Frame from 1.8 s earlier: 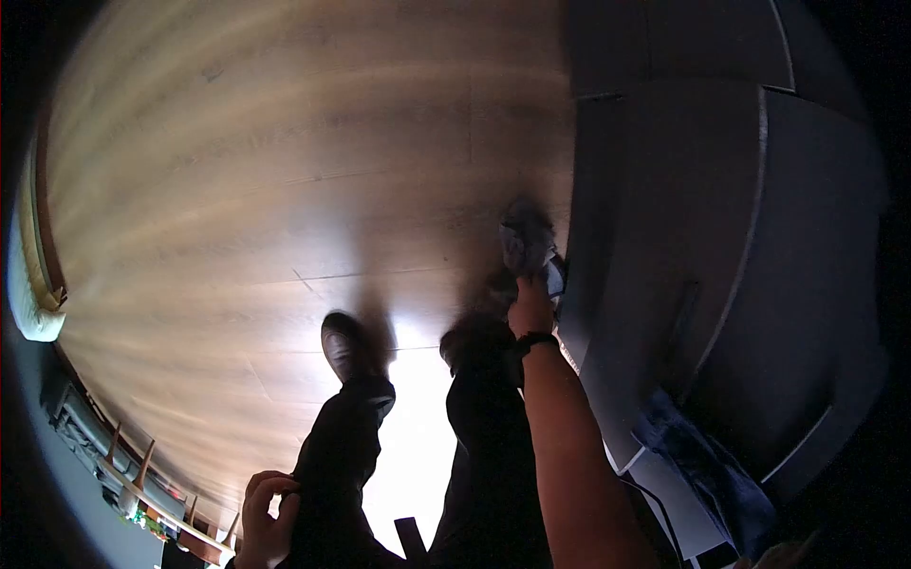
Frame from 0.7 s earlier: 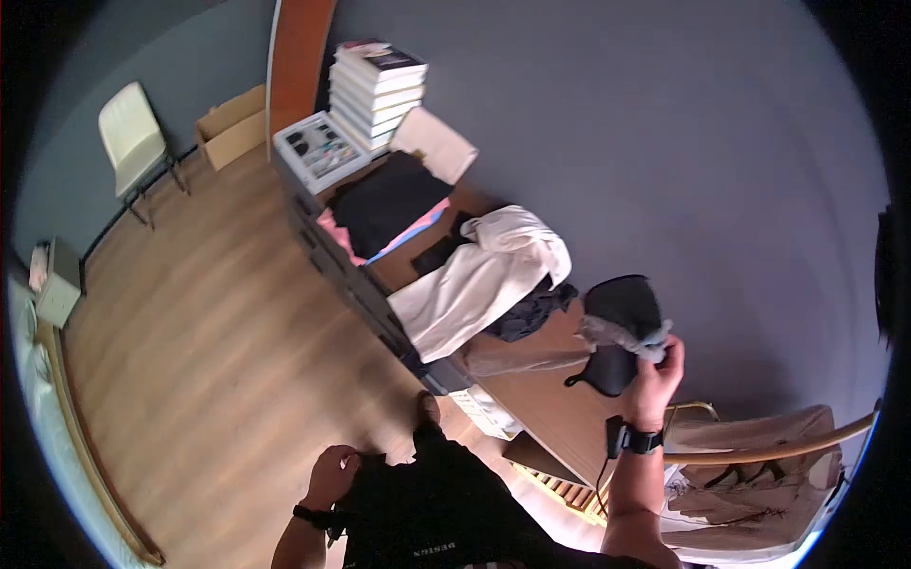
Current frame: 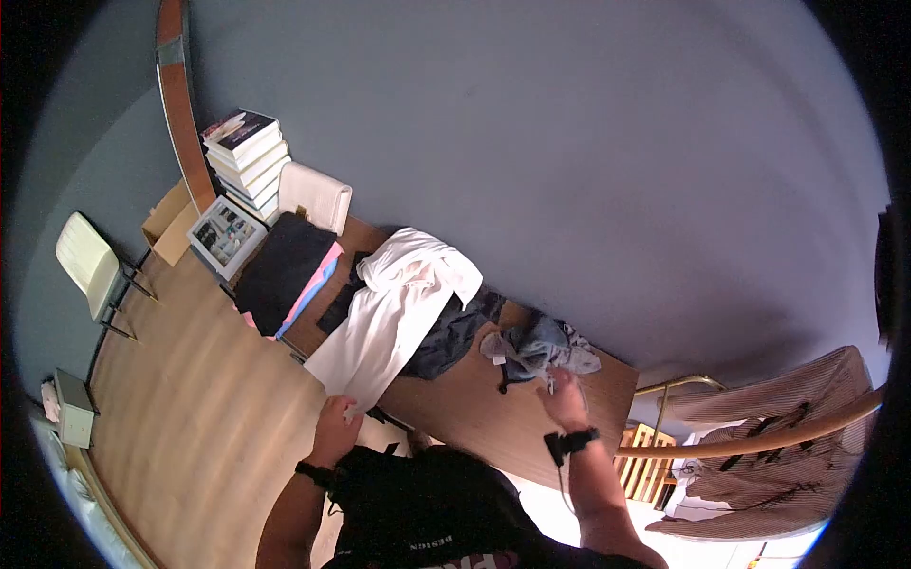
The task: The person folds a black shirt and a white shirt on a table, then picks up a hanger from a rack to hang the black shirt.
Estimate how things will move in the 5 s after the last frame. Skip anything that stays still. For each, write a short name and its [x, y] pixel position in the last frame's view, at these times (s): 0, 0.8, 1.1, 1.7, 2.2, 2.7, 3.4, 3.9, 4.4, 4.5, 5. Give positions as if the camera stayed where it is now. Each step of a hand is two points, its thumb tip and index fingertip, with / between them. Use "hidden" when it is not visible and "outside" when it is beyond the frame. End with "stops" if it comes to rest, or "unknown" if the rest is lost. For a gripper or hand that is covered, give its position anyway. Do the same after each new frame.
white shirt: [396, 306] [406, 288] [416, 311] [412, 327] [436, 325] [434, 337] [403, 339] [217, 454] [217, 491] [224, 490] [228, 447]
black shirt: [448, 334] [448, 334] [448, 334] [448, 334] [448, 334] [448, 334] [448, 334] [448, 334] [402, 306] [406, 307] [587, 287]
dark blue jeans: hidden hidden hidden hidden hidden hidden hidden hidden [387, 388] [389, 384] [509, 375]
left hand: [363, 416]/[352, 401] [358, 346]/[354, 348] [437, 398]/[420, 393] [297, 306]/[302, 315] [269, 328]/[287, 305] [406, 410]/[409, 389] [335, 420]/[327, 397] [144, 537]/[132, 506] [171, 527]/[163, 505] [171, 525]/[164, 505] [175, 471]/[162, 443]
right hand: [540, 388]/[549, 369] [477, 388]/[475, 386] [437, 359]/[425, 367] [525, 302]/[509, 293] [597, 294]/[581, 271] [418, 422]/[405, 400] [360, 426]/[343, 411] [412, 333]/[432, 289] [425, 330]/[423, 305] [432, 321]/[430, 295] [628, 310]/[644, 278]

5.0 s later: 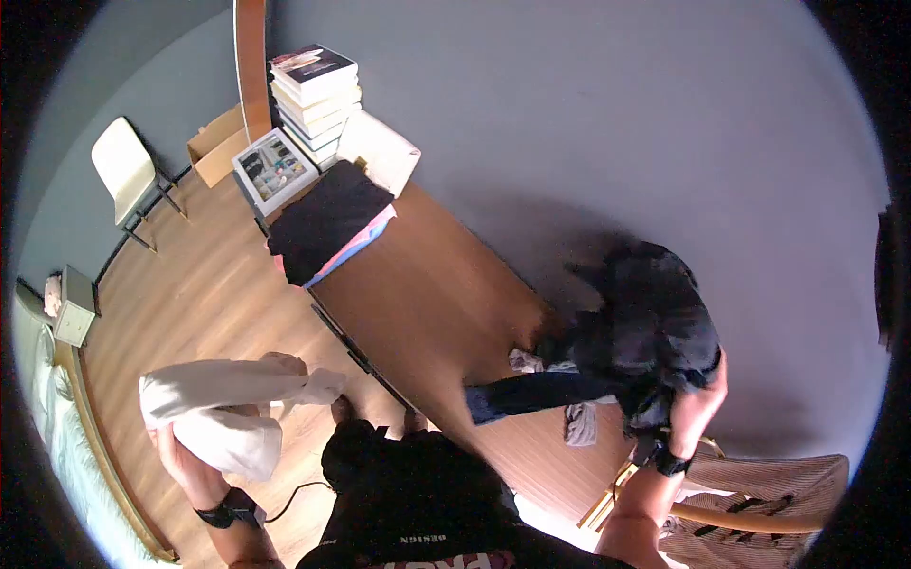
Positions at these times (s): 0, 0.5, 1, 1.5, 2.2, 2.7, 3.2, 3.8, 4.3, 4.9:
white shirt: [228, 405] [319, 267] [459, 322] [442, 341] [417, 373] [417, 367] [433, 359] [449, 367] [428, 378] [392, 445]
black shirt: [648, 327] [574, 372] [574, 381] stops
dark blue jeans: [541, 391] [537, 325] stops
left hand: [164, 419]/[154, 385] [243, 213]/[251, 155] [421, 359]/[422, 325] [363, 396]/[369, 393] [300, 436]/[306, 434] [307, 437]/[314, 425] [351, 420]/[350, 407] [378, 357]/[364, 338] [329, 364]/[340, 363] [219, 391]/[219, 365]
right hand: [680, 363]/[704, 336] [579, 429]/[589, 403] [482, 414]/[481, 397] [457, 400]/[449, 391] [497, 434]/[484, 431] [513, 413]/[495, 400] [508, 428]/[494, 408] [528, 426]/[517, 411] [535, 421]/[531, 398] [553, 484]/[558, 469]

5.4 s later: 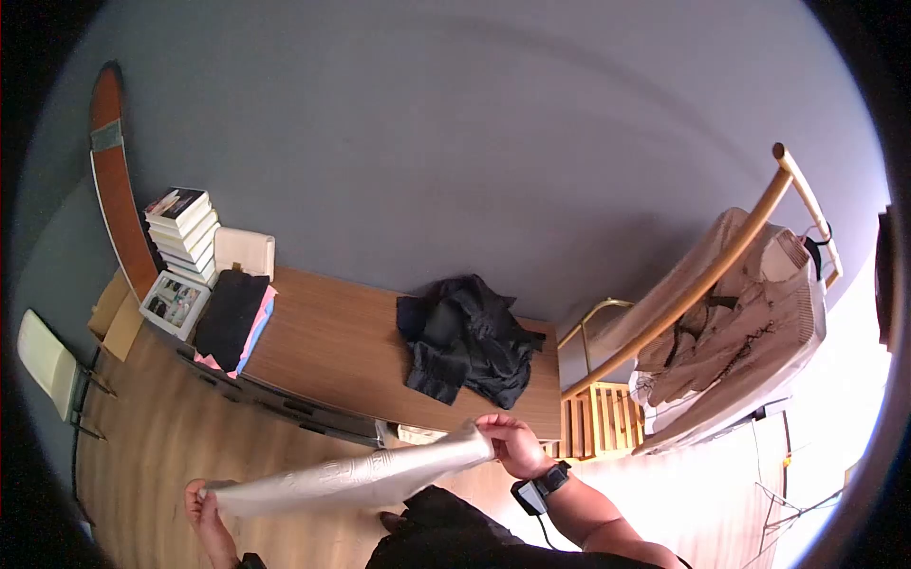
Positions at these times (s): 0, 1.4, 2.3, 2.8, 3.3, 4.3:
white shirt: [349, 477] [545, 536] outside [715, 554] [704, 521] hidden
left hand: [209, 497]/[201, 483] outside outside outside [677, 565]/[675, 560] unknown
right hand: [485, 429]/[478, 424] [603, 458]/[589, 451] outside [776, 524]/[781, 521] [778, 448]/[776, 441] unknown

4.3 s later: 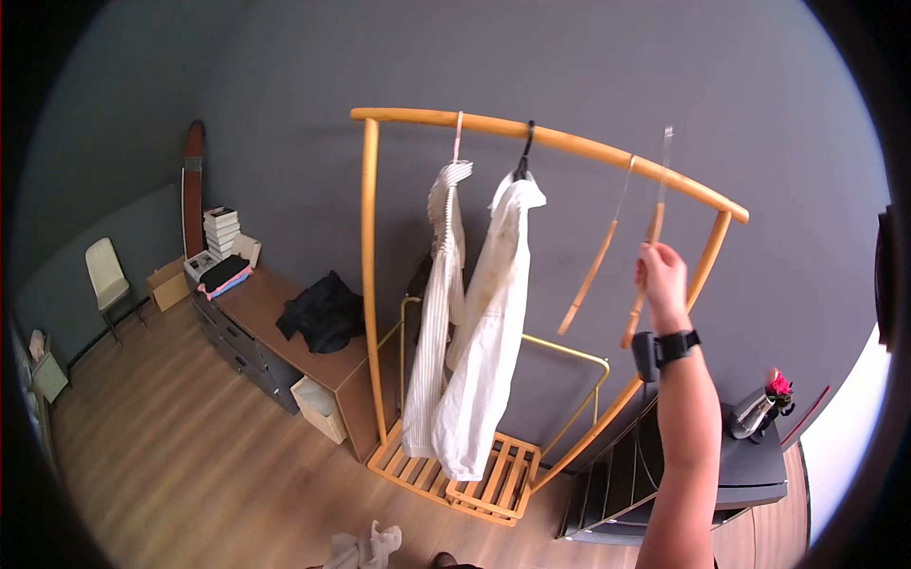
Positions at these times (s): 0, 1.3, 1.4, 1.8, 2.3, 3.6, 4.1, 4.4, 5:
wooden hanger: hidden [325, 510] [316, 504] [339, 496] [319, 515] [313, 563] [322, 565] [324, 562] outside

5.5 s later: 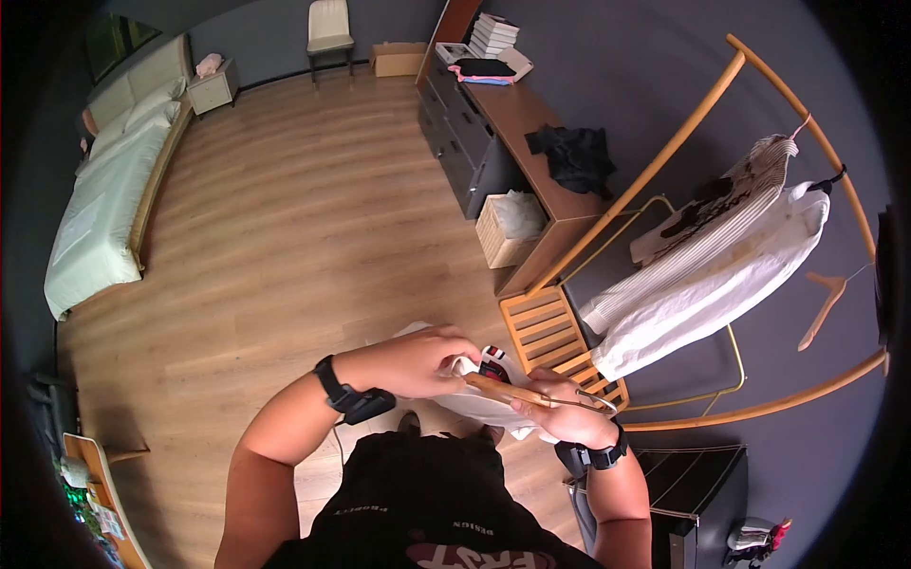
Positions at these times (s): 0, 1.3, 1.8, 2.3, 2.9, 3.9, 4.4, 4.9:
white shirt: [484, 398] [471, 379] [491, 367] [515, 347] [543, 355] [747, 455] [758, 414] [767, 361]
wooden hanger: [510, 393] [487, 340] [555, 322] [656, 315] [679, 329] [840, 395] [843, 365] [845, 326]
left hand: [457, 380]/[475, 360] [436, 362]/[423, 344] [407, 333]/[394, 284] [397, 321]/[406, 316] [350, 324]/[353, 330] [355, 398]/[355, 398] unknown
right hand: [517, 408]/[519, 400] [539, 385]/[549, 372] [585, 376]/[590, 369] [653, 374]/[656, 368] [678, 393]/[679, 390] [830, 450]/[824, 462] unknown

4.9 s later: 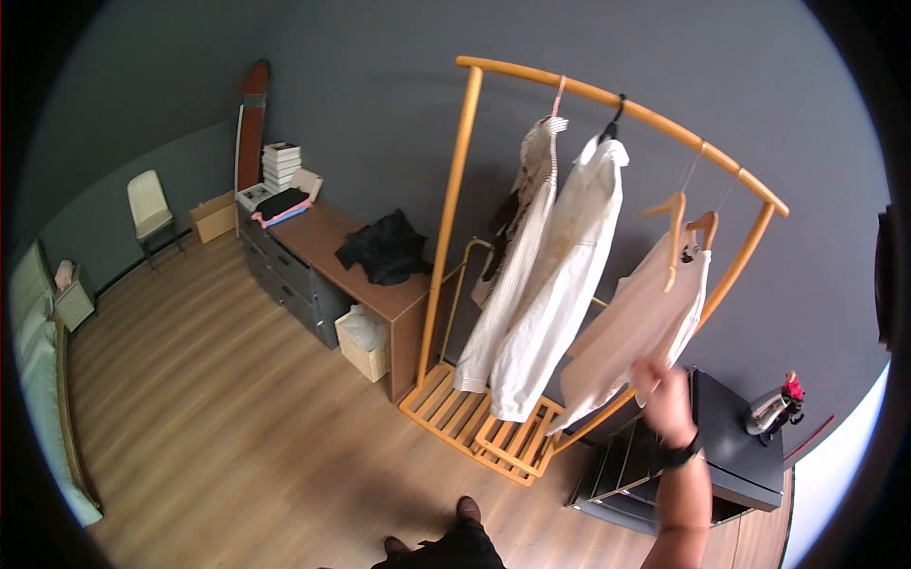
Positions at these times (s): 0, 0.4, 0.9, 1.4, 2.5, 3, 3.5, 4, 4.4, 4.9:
black shirt: [384, 248] [384, 248] [384, 248] [384, 248] [384, 248] [384, 248] [383, 251] [358, 251] [362, 269] [366, 257]
left hand: outside outside [330, 545]/[332, 550] [292, 497]/[297, 504] [269, 350]/[270, 356] [263, 374]/[267, 379] [268, 339]/[270, 344] [334, 251]/[334, 266] [338, 266]/[343, 267] [337, 250]/[343, 251]
right hand: [613, 403]/[610, 400] outside [484, 498]/[481, 503] [447, 448]/[446, 455] [381, 347]/[384, 349] [373, 269]/[394, 252] [391, 267]/[400, 266] [350, 259]/[354, 261] [391, 274]/[402, 267] [410, 256]/[406, 256]

